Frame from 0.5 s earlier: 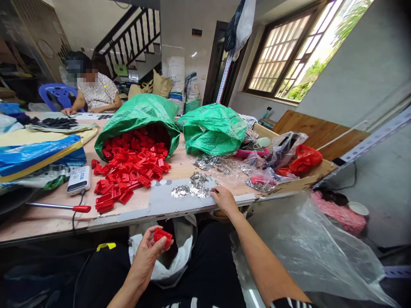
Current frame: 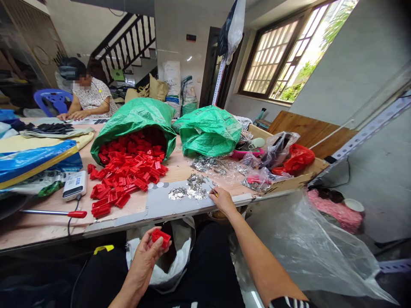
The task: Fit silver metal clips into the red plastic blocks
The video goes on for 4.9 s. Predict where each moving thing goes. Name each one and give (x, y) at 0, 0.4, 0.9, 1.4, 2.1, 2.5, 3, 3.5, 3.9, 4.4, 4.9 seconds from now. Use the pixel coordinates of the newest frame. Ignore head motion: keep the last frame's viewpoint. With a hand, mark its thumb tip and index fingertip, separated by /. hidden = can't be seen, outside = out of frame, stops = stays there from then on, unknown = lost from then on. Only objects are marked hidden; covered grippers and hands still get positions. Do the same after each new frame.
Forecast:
red plastic block: (161, 237) (158, 225) (159, 224) (161, 230) (162, 235) (165, 241) (164, 225) (165, 231) (160, 229) (156, 226) (153, 222)
thin metal pick tool: hidden (209, 185) (176, 216) (172, 219) (173, 223) (174, 220) (179, 213) (177, 222) (174, 214) hidden hidden
small silver metal clip: hidden (207, 191) (169, 220) (166, 220) (166, 225) hidden hidden hidden hidden hidden hidden
left hand: (164, 236)/(159, 229) (163, 229)/(154, 217) (166, 229)/(159, 213) (156, 223)/(164, 221) (158, 227)/(167, 221) (163, 228)/(170, 219) (170, 232)/(166, 216) (167, 238)/(166, 225) (160, 234)/(158, 223) (157, 229)/(155, 219) (150, 222)/(151, 209)
right hand: (211, 195)/(211, 195) (207, 191)/(207, 192) (172, 221)/(172, 220) (169, 222)/(167, 221) (170, 227)/(166, 229) (168, 229)/(173, 228) (172, 220)/(177, 219) (171, 230)/(172, 224) (170, 222)/(169, 219) (174, 197)/(174, 196) (172, 199)/(170, 198)

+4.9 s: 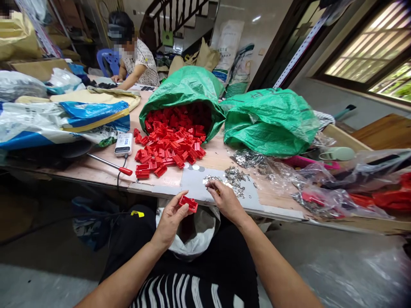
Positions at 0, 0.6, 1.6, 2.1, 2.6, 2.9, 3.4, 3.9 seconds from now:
red plastic block: (188, 204) (192, 206) (191, 192) (192, 191) (192, 193) (192, 193) (196, 200) (196, 203)
small silver metal clip: (207, 187) (200, 205) (197, 197) (196, 196) (196, 194) (196, 197) hidden hidden
left hand: (187, 204)/(187, 191) (192, 203)/(192, 190) (195, 198)/(197, 187) (195, 198)/(198, 186) (193, 197)/(197, 187) (195, 199)/(196, 189) (194, 195)/(191, 199) (191, 196)/(196, 197)
right hand: (209, 189)/(207, 187) (201, 212)/(199, 213) (203, 200)/(199, 197) (203, 200)/(199, 199) (202, 199)/(198, 199) (200, 200)/(198, 198) (206, 208)/(200, 193) (206, 206)/(199, 199)

